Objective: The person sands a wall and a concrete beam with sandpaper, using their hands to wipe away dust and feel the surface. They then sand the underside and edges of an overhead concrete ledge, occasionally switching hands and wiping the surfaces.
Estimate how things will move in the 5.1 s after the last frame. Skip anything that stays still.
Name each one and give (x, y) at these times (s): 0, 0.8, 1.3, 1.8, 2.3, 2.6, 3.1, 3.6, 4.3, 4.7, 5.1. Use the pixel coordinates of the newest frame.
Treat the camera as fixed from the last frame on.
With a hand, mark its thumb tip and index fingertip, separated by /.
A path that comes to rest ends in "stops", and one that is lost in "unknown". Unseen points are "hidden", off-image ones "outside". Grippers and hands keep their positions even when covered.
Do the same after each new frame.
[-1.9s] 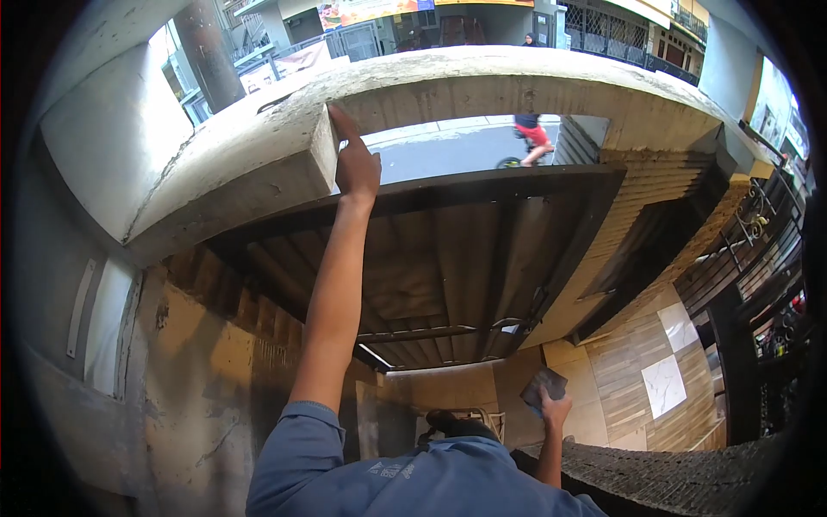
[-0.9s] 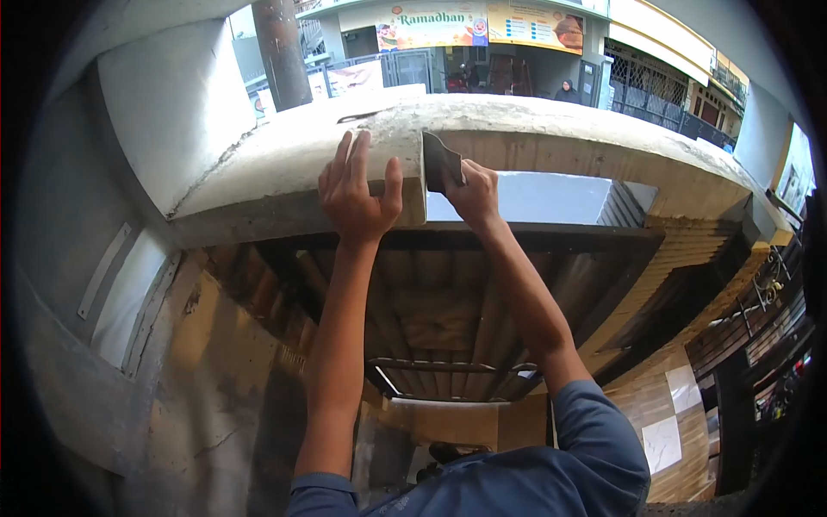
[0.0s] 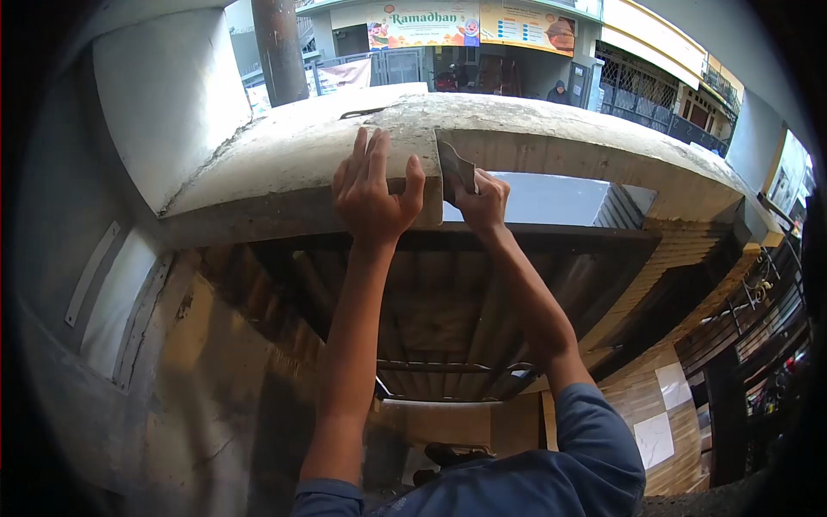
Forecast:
dark folded sandpaper sheet: (456, 169) (455, 142) (460, 160) (462, 163) (469, 171) (457, 194) (455, 183) (450, 185) (468, 147) (459, 198) (449, 140)
right hand: (453, 174)/(454, 171) (461, 143)/(462, 140) (461, 159)/(464, 159) (461, 159)/(472, 167) (475, 168)/(473, 166) (458, 189)/(454, 174) (453, 187)/(454, 173) (458, 192)/(455, 175) (475, 158)/(476, 139) (471, 200)/(467, 194) (456, 151)/(458, 129)

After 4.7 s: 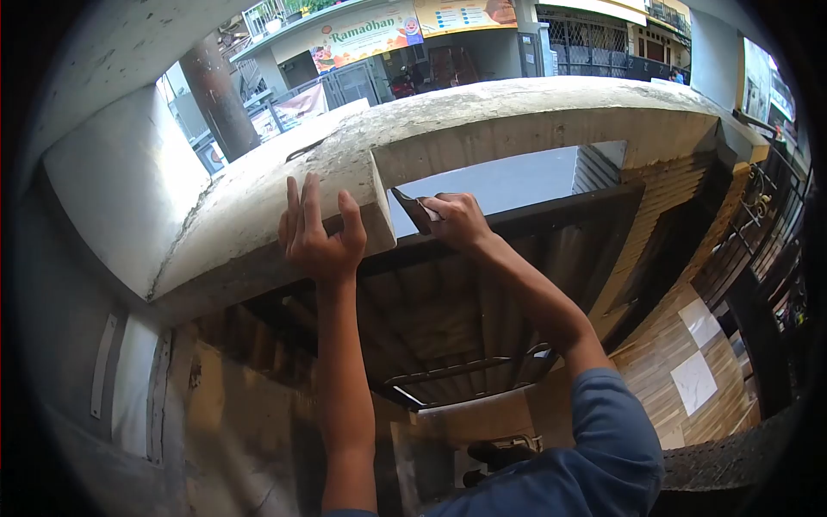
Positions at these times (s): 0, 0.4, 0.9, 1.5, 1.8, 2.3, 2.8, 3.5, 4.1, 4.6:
dark folded sandpaper sheet: (413, 211) (383, 158) (398, 151) (385, 160) (402, 193) (469, 150) (554, 153) (518, 441) (486, 437) (512, 386)
left hand: (341, 195)/(314, 175) (341, 193)/(320, 173) (340, 193)/(318, 172) (339, 194)/(320, 173) (336, 195)/(318, 172) (336, 196)/(318, 172) (333, 198)/(318, 176) (499, 421)/(522, 431) (460, 434)/(482, 427) (514, 429)/(489, 390)
right hand: (426, 209)/(421, 204) (393, 166)/(388, 144) (410, 160)/(404, 141) (397, 165)/(393, 146) (413, 196)/(408, 185) (459, 151)/(481, 162) (550, 148)/(568, 153) (517, 446)/(519, 435) (501, 446)/(509, 448) (501, 385)/(499, 381)

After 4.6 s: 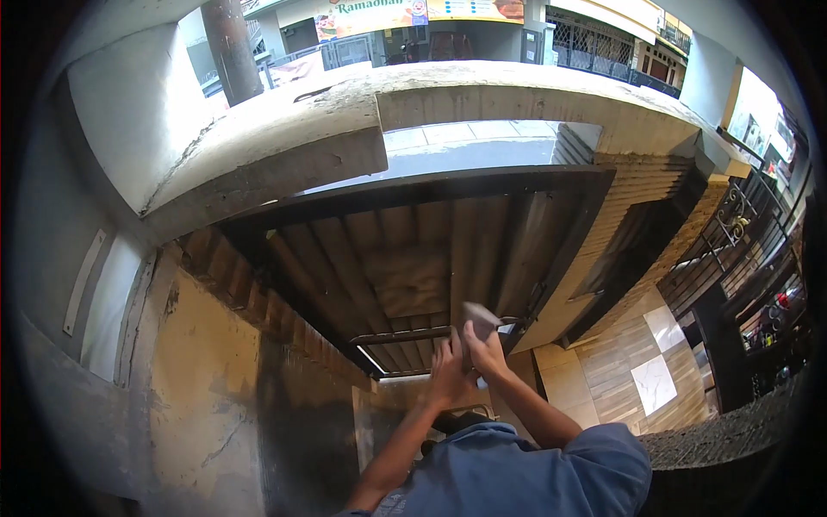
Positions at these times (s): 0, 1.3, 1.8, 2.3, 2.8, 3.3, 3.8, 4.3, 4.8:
dark folded sandpaper sheet: (478, 326) (446, 114) (427, 125) (504, 105) (445, 102) (443, 107) (451, 122) (447, 130) (490, 122)
left hand: (478, 372)/(455, 330) (378, 114)/(344, 88) (378, 117)/(337, 87) (380, 115)/(339, 87) (370, 116)/(337, 89) (375, 114)/(335, 88) stops
right hand: (468, 322)/(466, 321) (411, 119)/(418, 89) (407, 133)/(400, 107) (448, 96)/(453, 75) (418, 108)/(419, 80) (415, 113)/(411, 87) (425, 127)/(424, 101) (420, 131)/(420, 107) (460, 109)/(466, 90)

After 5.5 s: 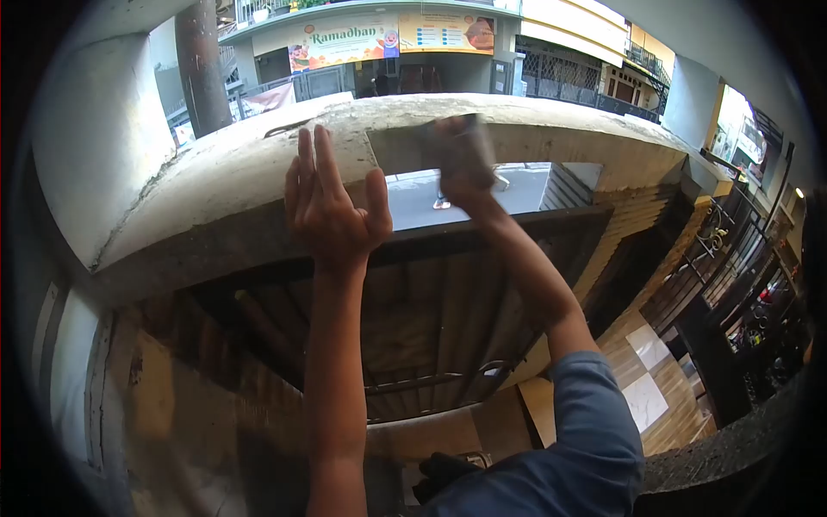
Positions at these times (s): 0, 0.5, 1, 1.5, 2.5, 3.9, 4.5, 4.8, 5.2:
dark folded sandpaper sheet: (463, 150) (469, 145) (578, 156) (540, 168) (544, 167) (578, 154) (586, 158) (575, 156) (536, 165)
left hand: (373, 171)/(326, 130) (373, 167)/(326, 126) (372, 172)/(330, 129) (373, 168)/(335, 124) (369, 164)/(332, 122) (362, 167)/(324, 124) (351, 172)/(312, 134) (347, 171)/(310, 132) (327, 166)/(305, 128)
right hand: (449, 152)/(445, 125) (429, 164)/(419, 139) (531, 156)/(532, 140) (525, 172)/(541, 147) (513, 168)/(520, 137) (563, 153)/(579, 135) (585, 153)/(595, 139) (562, 154)/(571, 133) (515, 164)/(526, 143)

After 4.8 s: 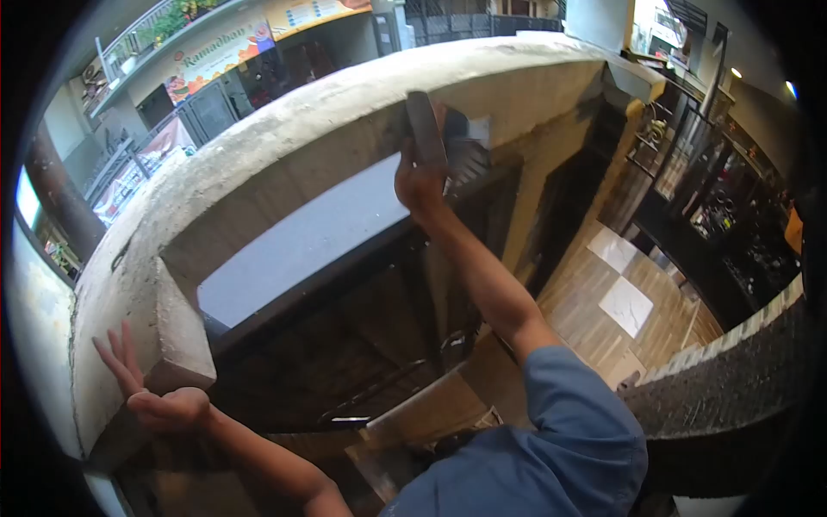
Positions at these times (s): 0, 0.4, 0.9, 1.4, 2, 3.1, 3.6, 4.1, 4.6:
dark folded sandpaper sheet: (433, 133) (380, 166) (346, 193) (206, 249) (259, 254) (366, 431) (405, 452) (431, 480) (405, 491)
left hand: (129, 401)/(99, 338) (120, 390)/(97, 329) (158, 312)/(137, 292) (149, 391)/(116, 334) (155, 392)/(118, 334) (160, 376)/(132, 327) (387, 437)/(396, 429) (442, 492)/(442, 480) (423, 499)/(418, 493)
right hand: (412, 137)/(416, 103) (352, 178)/(354, 147) (306, 214)/(303, 170) (196, 290)/(161, 253) (237, 293)/(208, 259) (373, 438)/(364, 435) (426, 458)/(407, 456) (437, 476)/(417, 477) (459, 456)/(450, 442)

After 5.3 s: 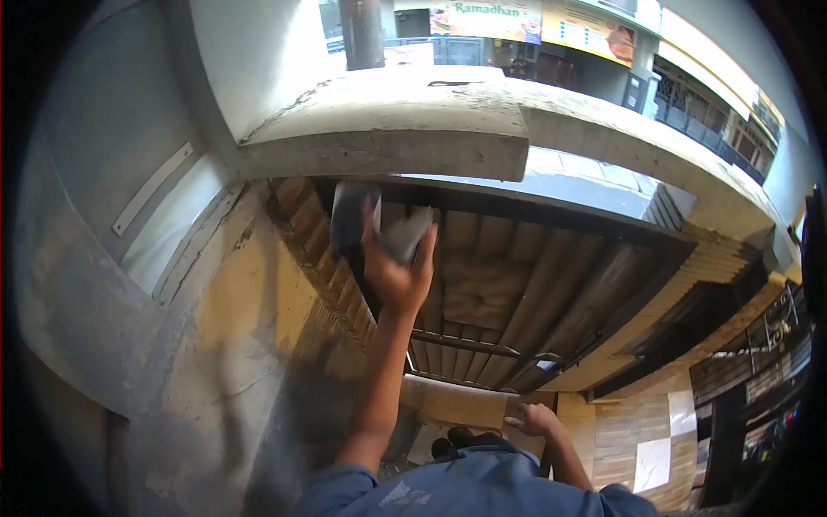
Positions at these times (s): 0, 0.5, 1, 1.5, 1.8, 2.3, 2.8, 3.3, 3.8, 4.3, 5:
dark folded sandpaper sheet: (377, 227) (378, 160) (293, 166) (251, 165) (267, 157) (303, 169) (311, 138) (401, 151) (397, 177) (290, 160) (256, 163)
left hand: (435, 234)/(373, 207) (452, 153)/(372, 139) (329, 130)/(283, 152) (272, 138)/(252, 154) (282, 132)/(274, 142) (338, 160)/(317, 160) (359, 158)/(327, 152) (440, 160)/(422, 145) (432, 164)/(409, 158) (336, 143)/(325, 152) (282, 137)/(275, 151)
right hand: (503, 424)/(518, 406) (547, 282)/(548, 262) (517, 140)/(539, 111) (520, 141)/(527, 106) (518, 138)/(525, 107) (510, 140)/(523, 114) (507, 141)/(521, 122) (498, 142)/(520, 123) (498, 139)/(520, 123) (500, 137)/(519, 124) (519, 139)/(520, 124)

